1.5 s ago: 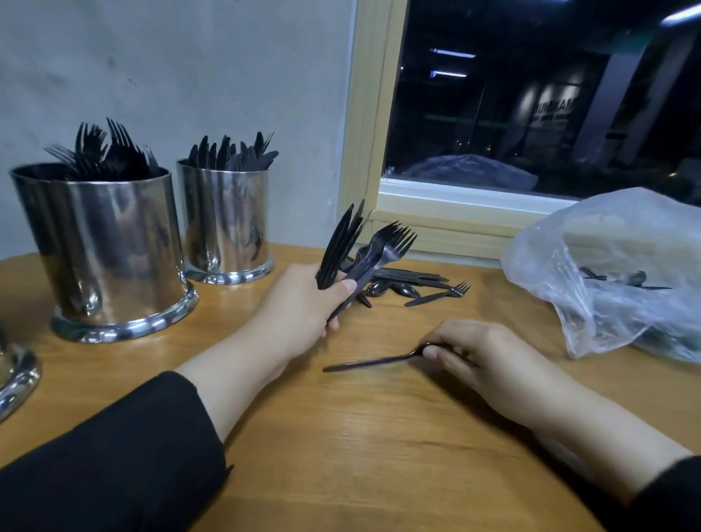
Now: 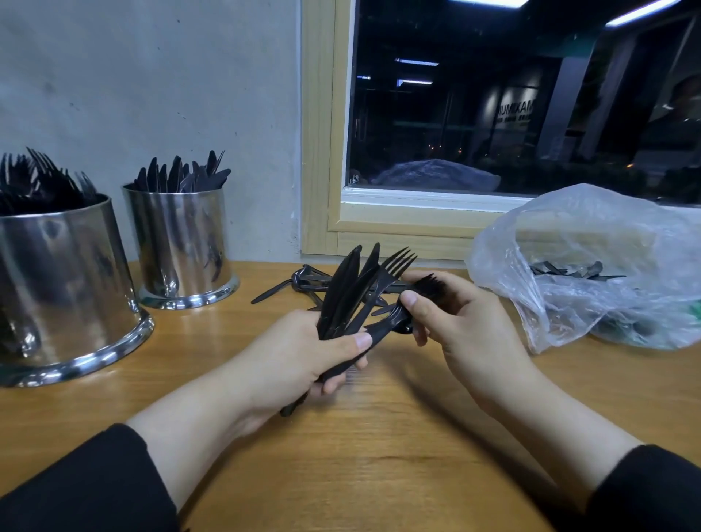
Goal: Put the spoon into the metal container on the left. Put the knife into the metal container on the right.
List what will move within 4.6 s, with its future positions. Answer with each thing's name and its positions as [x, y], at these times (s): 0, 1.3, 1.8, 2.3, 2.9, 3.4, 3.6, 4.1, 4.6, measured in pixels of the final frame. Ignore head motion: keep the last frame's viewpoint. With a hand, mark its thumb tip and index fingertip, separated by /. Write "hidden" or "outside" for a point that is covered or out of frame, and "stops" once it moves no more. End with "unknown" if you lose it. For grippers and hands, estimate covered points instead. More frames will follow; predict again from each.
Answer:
bunch of black plastic forks: [386, 320] [383, 316] [398, 309] [187, 192] outside outside outside hidden hidden
bunch of black plastic knives: [334, 313] [325, 304] [329, 297] outside outside outside outside outside hidden
bunch of black plastic spoons: hidden hidden hidden [47, 206] outside outside outside outside outside
left hand: [367, 334]/[359, 363] [361, 317]/[365, 361] [362, 310]/[371, 343] [40, 278]/[78, 265] outside outside outside outside unknown
right hand: [404, 294]/[401, 282] [419, 274]/[419, 294] [436, 260]/[433, 281] [329, 154]/[325, 185] outside/[16, 93] outside/[24, 156] outside outside outside

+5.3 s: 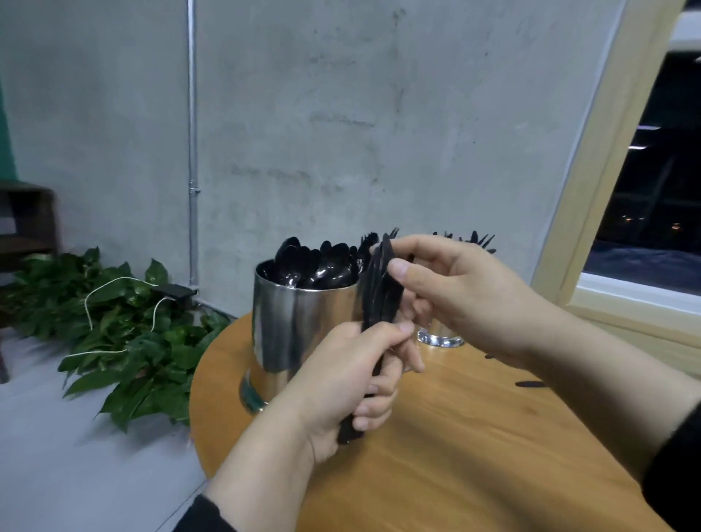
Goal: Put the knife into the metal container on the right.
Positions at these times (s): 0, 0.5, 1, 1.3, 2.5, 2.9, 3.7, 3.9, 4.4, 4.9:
bunch of black plastic knives: [376, 313] [559, 267] [479, 226] [473, 255] hidden hidden hidden hidden hidden hidden
small black plastic spoon: [557, 386] [557, 386] [557, 386] [557, 386] [544, 418] [572, 447] [575, 438] [569, 430] [561, 374] [615, 420]
small black plastic spoon: [611, 392] [611, 392] [611, 392] [611, 392] [611, 392] [611, 392] [627, 445] [631, 443] [610, 426] [613, 426]
small stack of black plastic knives: [583, 376] [583, 376] [583, 376] [583, 376] [591, 394] [607, 418] [613, 417] stops
left hand: [410, 326]/[419, 369] [546, 291]/[532, 293] [489, 317]/[494, 311] [489, 327]/[494, 322] [606, 380]/[580, 374] [591, 389]/[571, 369] [582, 434]/[575, 433] [574, 422]/[567, 428] [565, 368]/[565, 372] [626, 418]/[623, 422]
right hand: [393, 265]/[372, 255] [559, 244]/[551, 251] [478, 205]/[481, 211] [548, 246]/[545, 244] [627, 390]/[616, 400] [687, 447]/[663, 430] [639, 451]/[642, 453] [660, 449]/[666, 461] [688, 425]/[666, 416] [681, 422]/[672, 382]

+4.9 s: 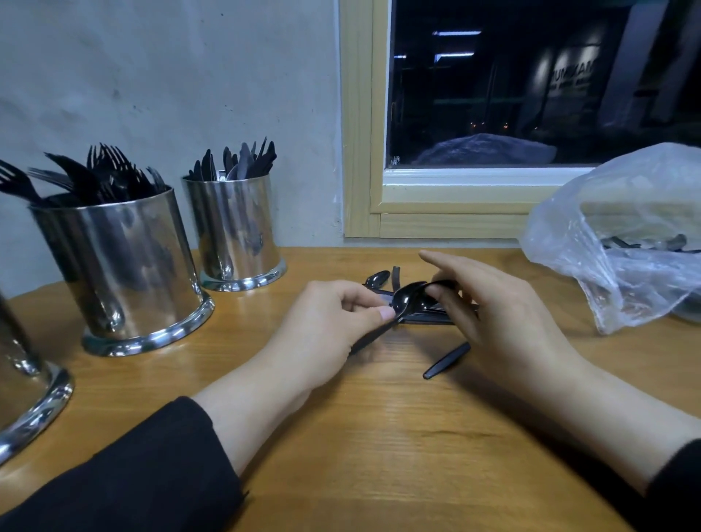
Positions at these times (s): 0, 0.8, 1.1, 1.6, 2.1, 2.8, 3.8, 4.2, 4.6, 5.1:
small black plastic spoon: [386, 312] [347, 281] [304, 259] [305, 259] [275, 233] [296, 257] [379, 272] [346, 274] [339, 278] [386, 304]
small black plastic spoon: [370, 284] [370, 284] [370, 284] [350, 294] [330, 277] hidden hidden hidden hidden hidden
small black plastic spoon: [343, 327] [343, 327] [343, 327] [343, 327] [343, 327] [343, 327] [385, 269] hidden hidden hidden
small black plastic fork: [449, 360] [449, 360] [449, 360] [449, 360] [449, 360] [449, 360] [449, 360] [449, 360] [438, 323] [430, 297]
left hand: [390, 306]/[387, 312] [345, 277]/[347, 275] [294, 257]/[303, 282] [295, 258]/[312, 271] [262, 239]/[277, 248] [295, 260]/[296, 283] [379, 281]/[376, 308] [352, 274]/[353, 305] [361, 281]/[350, 329] [395, 315]/[394, 339]
right hand: [435, 291]/[425, 252] [398, 265]/[399, 257] [374, 264]/[388, 256] [368, 275]/[382, 284] [351, 241]/[354, 245] [350, 280]/[334, 269] [435, 235]/[444, 228] [476, 312]/[486, 294] [478, 294]/[475, 293] [461, 278]/[456, 275]

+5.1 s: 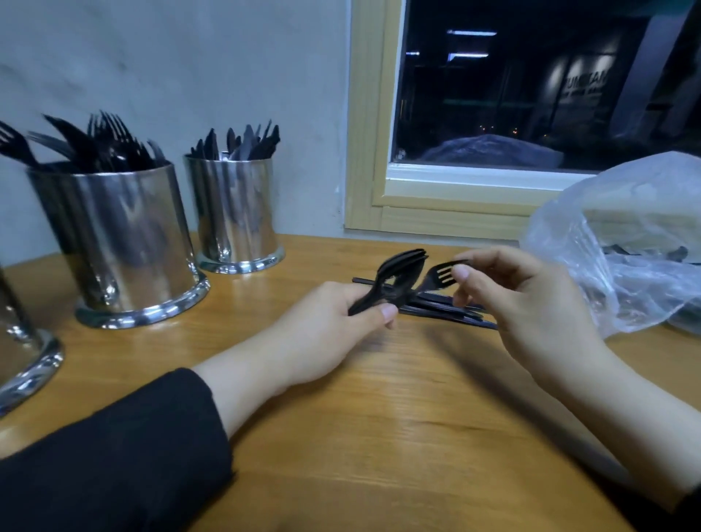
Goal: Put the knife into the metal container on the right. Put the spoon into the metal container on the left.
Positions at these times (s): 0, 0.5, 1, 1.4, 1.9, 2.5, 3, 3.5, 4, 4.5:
small black plastic spoon: [379, 293] [258, 255] outside outside outside outside outside hidden hidden hidden
small black plastic fork: [422, 286] [251, 215] [8, 56] [55, 132] hidden hidden hidden hidden hidden hidden
small stack of black plastic knives: [440, 308] [440, 308] [440, 308] [440, 308] [440, 308] [440, 308] [440, 308] [440, 308] [431, 304] [423, 314]
left hand: [387, 304]/[384, 328] [282, 259]/[289, 293] outside outside outside outside outside outside [389, 294]/[383, 269] [419, 304]/[415, 298]
right hand: [455, 271]/[450, 267] [338, 194]/[326, 204] [110, 8]/[110, 14] [123, 130]/[131, 124] outside unknown

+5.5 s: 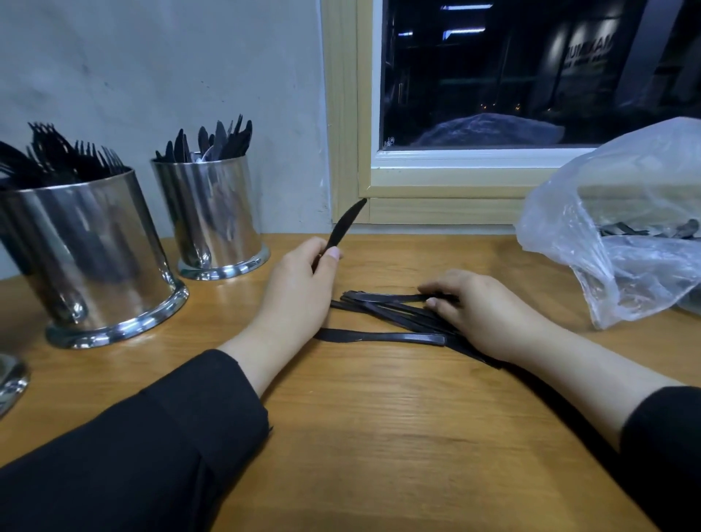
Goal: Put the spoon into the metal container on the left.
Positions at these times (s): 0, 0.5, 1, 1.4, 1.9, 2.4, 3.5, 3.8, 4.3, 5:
black plastic knife: [337, 236] [321, 233] [315, 240] [308, 239] [229, 204] [284, 239] [312, 243] [319, 250] [311, 249] [308, 256]
black plastic knife: [400, 297] [411, 303] [418, 312] [402, 254] [247, 243] hidden hidden hidden hidden hidden
black plastic knife: [380, 337] [380, 337] [380, 337] [380, 337] [351, 345] [370, 315] [309, 245] hidden hidden hidden
small stack of black plastic knives: [411, 318] [411, 318] [411, 318] [411, 318] [411, 318] [411, 318] [376, 344] [368, 360] [390, 330] [373, 282]
left hand: [331, 245]/[340, 261] [318, 245]/[340, 256] [314, 261]/[334, 263] [329, 246]/[344, 267] [243, 201]/[264, 238] [315, 235]/[320, 286] [317, 252]/[326, 278] [326, 256]/[333, 284] [321, 254]/[334, 275] [353, 250]/[345, 274]
right hand: [428, 299]/[417, 286] [423, 302]/[425, 308] [433, 314]/[442, 322] [418, 259]/[421, 273] [370, 353]/[393, 346] [382, 321]/[398, 335] [410, 298]/[392, 290] [364, 330]/[370, 329] [394, 333]/[396, 314] [373, 290]/[381, 306]

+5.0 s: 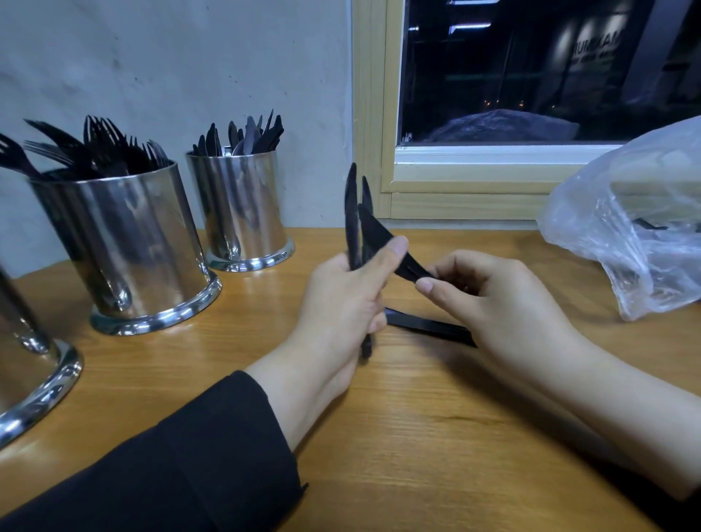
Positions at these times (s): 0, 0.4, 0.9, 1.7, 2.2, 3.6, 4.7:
black plastic knife: [355, 247] [309, 218] [341, 236] [342, 255] [325, 243] [347, 253] [292, 176]
small stack of black plastic knives: [416, 272] [329, 246] hidden hidden hidden hidden hidden
black plastic knife: [429, 326] [429, 326] [436, 329] [434, 305] [371, 276] hidden hidden
black plastic knife: [433, 330] [433, 330] [433, 330] [433, 330] [431, 252] hidden hidden
left hand: [400, 241]/[389, 265] [332, 194]/[347, 238] [369, 222]/[370, 280] [374, 244]/[364, 287] [354, 226]/[371, 256] [377, 254]/[375, 260] [317, 226]/[315, 247]
right hand: [419, 280]/[427, 295] [432, 300]/[439, 300] [435, 334]/[446, 330] [432, 316]/[451, 322] [431, 268]/[434, 276] [388, 286]/[389, 306] [288, 142]/[286, 147]

